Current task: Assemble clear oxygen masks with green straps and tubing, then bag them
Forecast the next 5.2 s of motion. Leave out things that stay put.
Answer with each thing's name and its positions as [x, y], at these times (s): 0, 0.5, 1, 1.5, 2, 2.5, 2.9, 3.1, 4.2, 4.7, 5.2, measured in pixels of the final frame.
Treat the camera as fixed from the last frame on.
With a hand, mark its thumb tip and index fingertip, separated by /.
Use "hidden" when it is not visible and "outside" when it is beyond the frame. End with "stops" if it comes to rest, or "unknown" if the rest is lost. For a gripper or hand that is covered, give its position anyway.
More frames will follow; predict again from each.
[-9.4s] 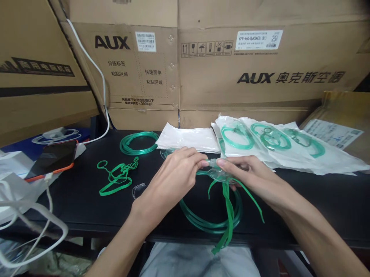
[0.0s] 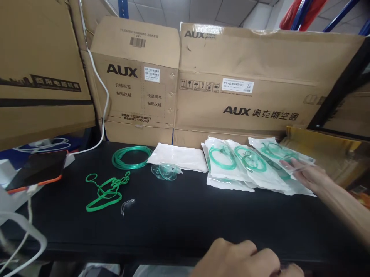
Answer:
clear oxygen mask: [166, 170] [166, 170] [166, 170] [161, 171] [162, 170] [187, 172] [193, 203] [196, 203] [197, 205] [196, 205] [201, 181]
small metal nose clip: [128, 205] [128, 205] [128, 205] [128, 205] [128, 205] [135, 201] [161, 208] [161, 210] [182, 205] [186, 203] [195, 171]

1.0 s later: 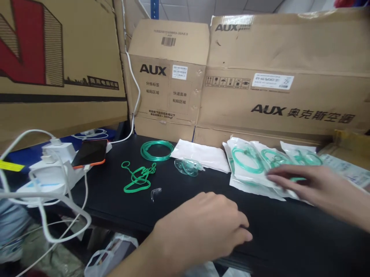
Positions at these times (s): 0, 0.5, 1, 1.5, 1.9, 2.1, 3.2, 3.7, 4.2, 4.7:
clear oxygen mask: [188, 166] [184, 165] [185, 165] [211, 169] [217, 200] [219, 201] [221, 203] [221, 203] [228, 180] [229, 169]
small metal nose clip: [156, 192] [156, 192] [156, 192] [162, 189] [187, 199] [186, 202] [208, 200] [213, 199] [224, 169] [228, 165]
left hand: [250, 235]/[243, 235] [163, 185]/[167, 182] [156, 187]/[161, 189] [165, 180]/[171, 181] [184, 190]/[193, 191] [183, 202]/[188, 200] [202, 193]/[204, 201] [213, 197]/[210, 195] [223, 167]/[214, 182] [224, 159]/[217, 174]
right hand: [256, 175]/[252, 176] [191, 173]/[181, 158] [195, 169]/[183, 157] [202, 178]/[196, 157] [216, 216]/[209, 182] [220, 210]/[216, 184] [221, 205]/[213, 191] [221, 204]/[213, 192] [225, 180]/[219, 168] [229, 175]/[226, 164]

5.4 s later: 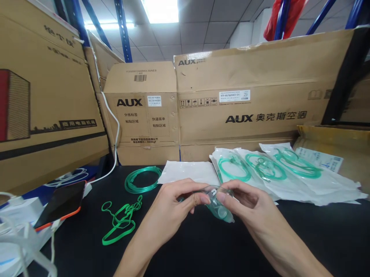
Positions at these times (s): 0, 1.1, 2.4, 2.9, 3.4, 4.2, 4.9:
clear oxygen mask: [220, 204] [213, 215] [217, 201] [220, 205] [219, 204] [221, 207] [222, 201]
small metal nose clip: [213, 195] [215, 205] [218, 191] [221, 199] [218, 194] [220, 198] [215, 192]
left hand: [212, 197]/[217, 193] [216, 205]/[210, 210] [212, 184]/[222, 191] [219, 192]/[220, 203] [219, 193]/[220, 200] [223, 199]/[220, 205] [144, 193]/[141, 195]
right hand: [215, 193]/[216, 196] [215, 207]/[217, 210] [228, 185]/[224, 195] [228, 190]/[228, 203] [224, 187]/[225, 203] [221, 193]/[219, 197] [215, 206]/[210, 188]

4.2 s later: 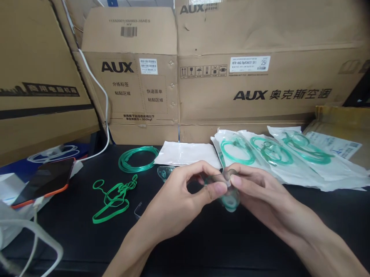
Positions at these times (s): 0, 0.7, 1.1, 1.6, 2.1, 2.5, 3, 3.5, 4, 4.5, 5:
clear oxygen mask: [228, 192] [226, 185] [224, 189] [226, 191] [223, 193] [247, 177] [253, 199] [241, 215] [240, 201] [235, 194] [236, 180]
small metal nose clip: [227, 182] [219, 175] [215, 179] [216, 180] [212, 183] [238, 165] [240, 193] [229, 211] [227, 193] [224, 184] [229, 170]
green elastic strap: [120, 191] [120, 191] [121, 190] [122, 185] [127, 175] [186, 135] [212, 204] [205, 213] [205, 209] [204, 221] [221, 212]
left hand: [230, 183]/[225, 190] [136, 173]/[134, 174] [113, 183]/[113, 187] [133, 170]/[128, 166] [130, 146]/[133, 147] [183, 89]/[185, 91] [209, 199]/[205, 199] [199, 214]/[194, 214] [196, 236]/[194, 232] [229, 219]/[229, 221] [232, 199]/[228, 204]
right hand: [229, 176]/[224, 181] [218, 191]/[213, 170] [216, 193]/[209, 176] [217, 194]/[209, 176] [213, 197]/[205, 179] [239, 178]/[230, 160] [249, 201]/[238, 182] [240, 224]/[228, 200] [235, 207]/[225, 186] [229, 202]/[218, 177] [231, 186]/[226, 166]

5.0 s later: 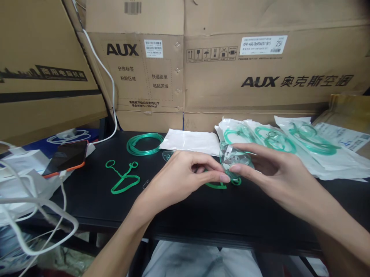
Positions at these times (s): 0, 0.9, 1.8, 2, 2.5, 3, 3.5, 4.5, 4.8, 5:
clear oxygen mask: [235, 162] [226, 163] [224, 173] [220, 172] [222, 168] [257, 176] [248, 185] [246, 169] stops
small metal nose clip: [229, 152] hidden hidden hidden hidden hidden [247, 181] hidden hidden hidden
green elastic strap: [219, 185] [220, 186] [225, 184] [227, 181] [221, 184] [228, 211] [226, 223] [219, 215] stops
left hand: [229, 177]/[225, 181] [234, 171]/[229, 185] [222, 170]/[213, 185] [220, 171]/[209, 186] [228, 164]/[217, 185] [220, 187]/[210, 207] [220, 189]/[224, 183] [228, 172]/[232, 174] [224, 168]/[233, 164] [228, 168]/[234, 164]
right hand: [229, 166]/[226, 150] [230, 169]/[230, 175] [249, 162]/[250, 170] [260, 154]/[263, 164] [224, 181]/[217, 151] [261, 196]/[245, 164] [251, 204]/[232, 175] [250, 186]/[244, 161] [250, 185]/[244, 158] [252, 187]/[246, 158]

